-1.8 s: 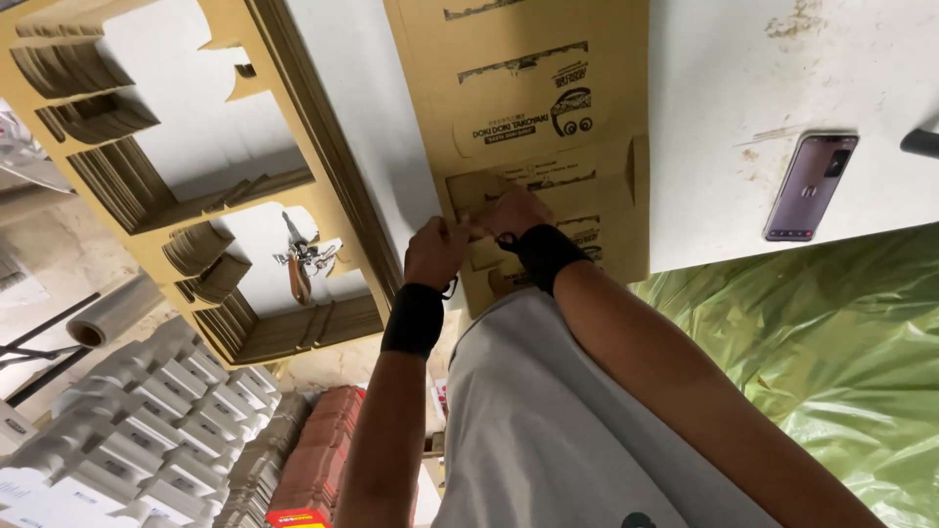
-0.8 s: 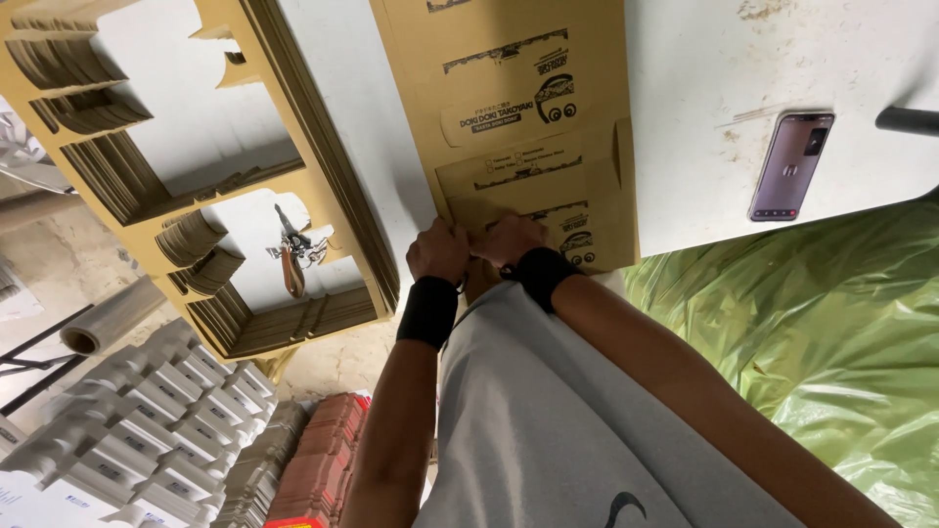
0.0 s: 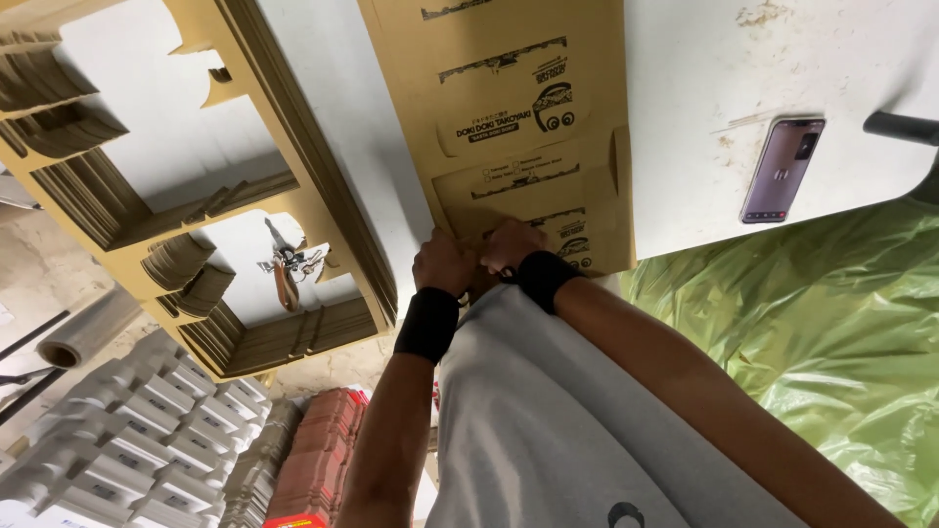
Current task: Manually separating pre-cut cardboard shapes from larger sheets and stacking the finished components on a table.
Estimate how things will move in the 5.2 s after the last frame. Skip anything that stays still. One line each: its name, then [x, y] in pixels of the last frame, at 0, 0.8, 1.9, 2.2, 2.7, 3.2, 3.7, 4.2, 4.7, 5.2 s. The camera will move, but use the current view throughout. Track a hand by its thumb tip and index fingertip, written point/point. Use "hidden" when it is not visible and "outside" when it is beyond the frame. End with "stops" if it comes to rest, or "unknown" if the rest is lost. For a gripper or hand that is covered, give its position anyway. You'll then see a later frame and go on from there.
printed die-cut cardboard sheets: [519, 144] [519, 143] [524, 162] [524, 154] [528, 148] [512, 152] [517, 148] [530, 139] [525, 147] [518, 150]
left hand: [468, 246]/[449, 251] [494, 236]/[476, 241] [504, 294]/[472, 277] [489, 307]/[449, 275] [597, 268]/[608, 170] [574, 247]/[591, 170] [600, 254]/[595, 169] [603, 257]/[600, 168] [584, 245]/[601, 168] [592, 249]/[593, 166]
right hand: [477, 259]/[496, 267] [495, 240]/[494, 243] [639, 227]/[655, 227] [636, 234]/[631, 235] [633, 245]/[619, 242] [621, 250]/[614, 248] [597, 244]/[599, 249] [645, 199]/[603, 229] [645, 198]/[601, 232] [629, 212]/[620, 226]

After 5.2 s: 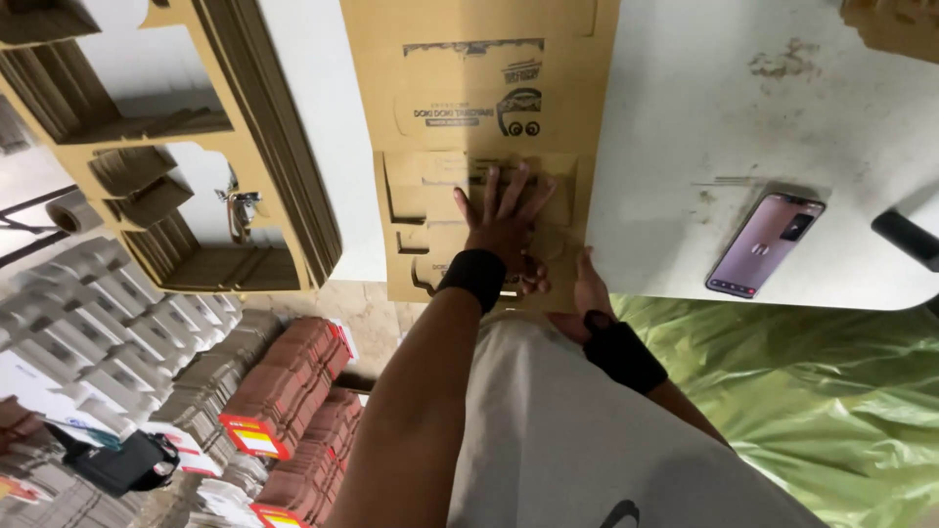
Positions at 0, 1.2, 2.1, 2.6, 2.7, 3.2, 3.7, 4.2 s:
left hand: [534, 270]/[552, 186] [524, 270]/[551, 188] [552, 264]/[514, 170] [555, 257]/[518, 163] [546, 252]/[519, 162] [531, 237]/[521, 163] [541, 241]/[522, 163] [548, 254]/[522, 166]
right hand: [577, 245]/[576, 255] [566, 253]/[579, 251] [550, 237]/[565, 270] [553, 242]/[568, 261] [551, 246]/[567, 265] [540, 241]/[556, 258] [573, 225]/[555, 251] [586, 220]/[577, 234]

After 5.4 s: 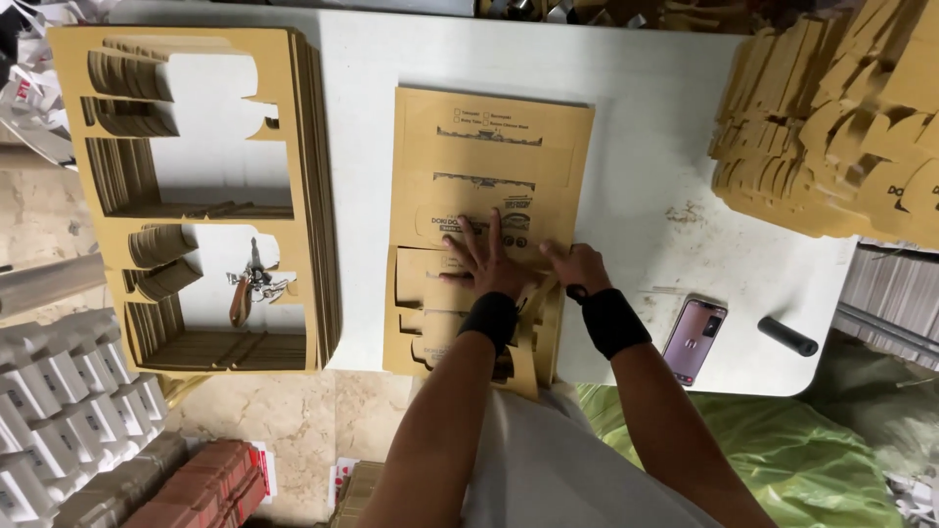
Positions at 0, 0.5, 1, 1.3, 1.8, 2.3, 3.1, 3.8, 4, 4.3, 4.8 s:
printed die-cut cardboard sheets: [481, 242] [483, 242] [483, 241] [482, 243] [482, 250] [480, 249] [481, 261] [469, 275] [463, 287] [471, 307] [471, 302]
printed cardboard box cutouts: hidden hidden hidden hidden hidden hidden hidden hidden [467, 373] [472, 354] [665, 500]
left hand: [538, 280]/[491, 208] [536, 271]/[489, 209] [522, 273]/[450, 214] [497, 272]/[422, 222] [485, 267]/[421, 229] [475, 277]/[434, 228] [473, 379]/[471, 370] [468, 407]/[461, 398] [474, 388]/[457, 381] [473, 342]/[443, 345] [467, 402]/[448, 403]
right hand: [543, 241]/[558, 269] [531, 244]/[546, 271] [540, 243]/[544, 257] [536, 244]/[534, 258] [541, 250]/[543, 258] [539, 287]/[555, 283] [567, 342]/[556, 349] [474, 395]/[480, 378] [479, 387]/[493, 375] [492, 390]/[511, 381] outside

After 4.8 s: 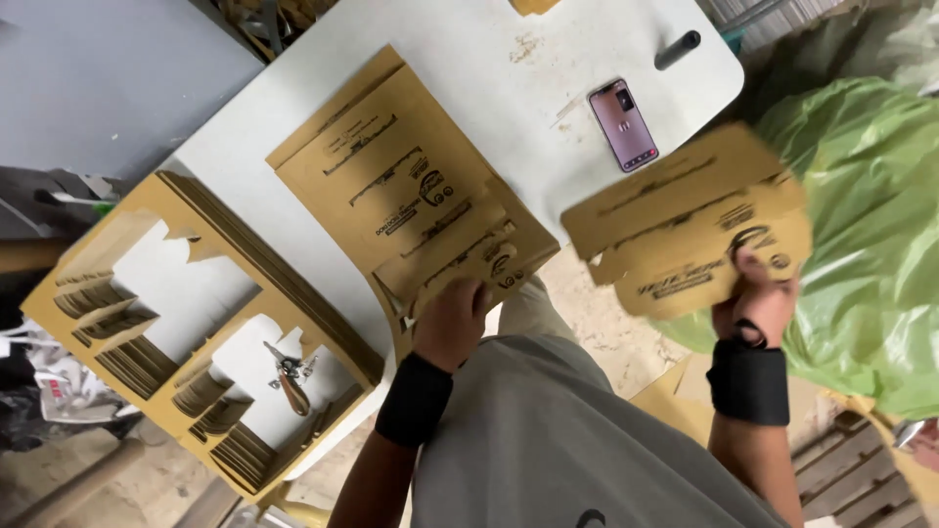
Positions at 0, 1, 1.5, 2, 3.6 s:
printed die-cut cardboard sheets: [418, 220] [426, 204] [433, 202] [424, 221] [436, 231]
printed cardboard box cutouts: [687, 223] outside hidden hidden hidden
printed cardboard box cutouts: hidden hidden hidden [489, 277] outside
left hand: [483, 292]/[473, 306] [499, 294]/[494, 287] [462, 250]/[453, 259] [472, 268]/[459, 260] [498, 324]/[501, 308]
right hand: [740, 250]/[756, 236] outside [579, 215]/[568, 221] [495, 300]/[507, 286] outside

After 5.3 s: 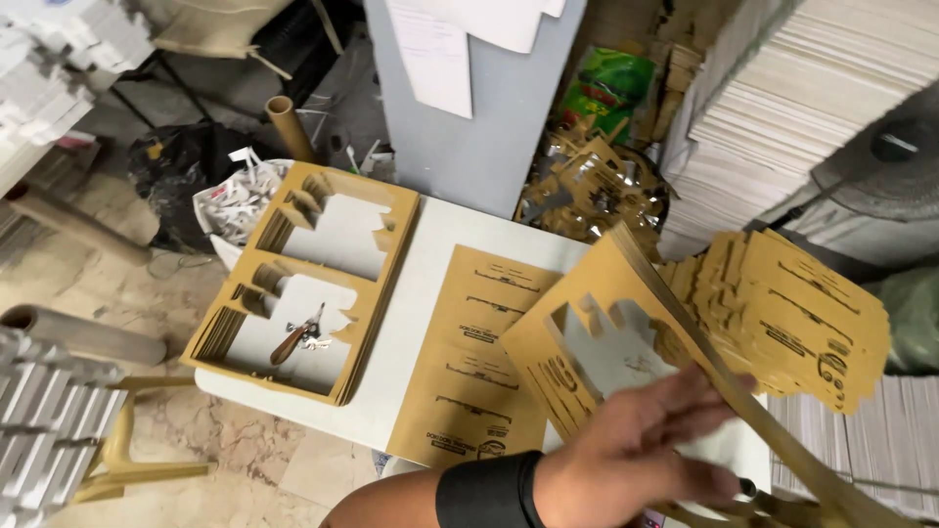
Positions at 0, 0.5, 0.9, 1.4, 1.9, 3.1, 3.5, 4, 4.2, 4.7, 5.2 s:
printed die-cut cardboard sheets: [631, 359] [544, 350] [508, 368] [496, 371] [491, 370] [502, 363] [506, 373] [502, 367] stops
left hand: [722, 481]/[755, 378] [589, 358]/[602, 308] [523, 298]/[519, 306] [414, 423]/[408, 405] [409, 428]/[401, 424] [413, 426]/[406, 427] [414, 435]/[407, 436] [414, 432]/[405, 432] [417, 439]/[407, 437] [435, 429]/[417, 431] [404, 459]/[407, 462]

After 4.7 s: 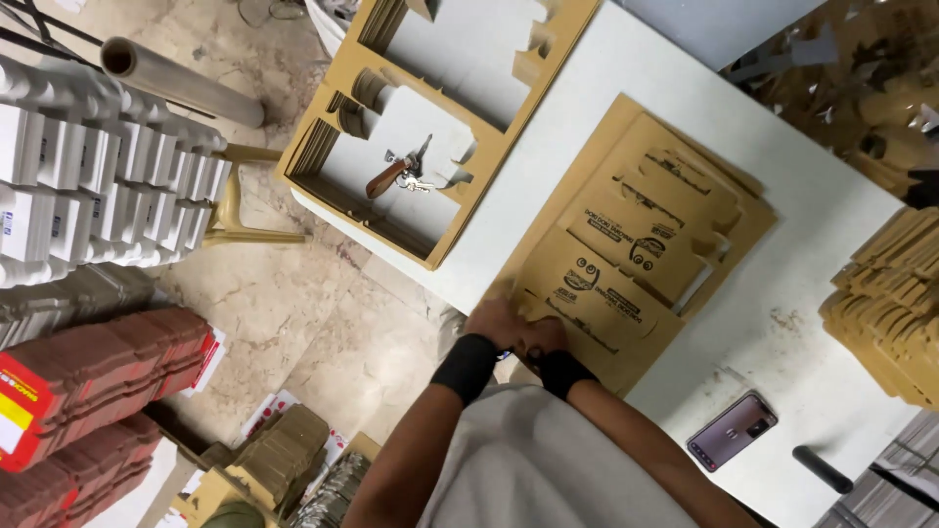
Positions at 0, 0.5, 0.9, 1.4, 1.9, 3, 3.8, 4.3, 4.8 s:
printed die-cut cardboard sheets: [619, 267] [622, 270] [607, 265] [596, 256] [597, 245] [585, 259] [592, 258] [602, 267] [580, 255]
left hand: [532, 316]/[510, 304] [491, 327]/[490, 322] [465, 287]/[473, 283] [459, 295]/[476, 304] [462, 282]/[452, 290] [552, 383]/[612, 352] [548, 359]/[618, 334] [550, 354]/[615, 333] [515, 243]/[510, 208]
right hand: [516, 321]/[517, 339] [507, 319]/[513, 339] [536, 324]/[538, 345] [500, 326]/[514, 340] [503, 319]/[517, 341] [557, 386]/[530, 380] [559, 385]/[528, 385] [581, 382]/[551, 390] [565, 387]/[576, 389]

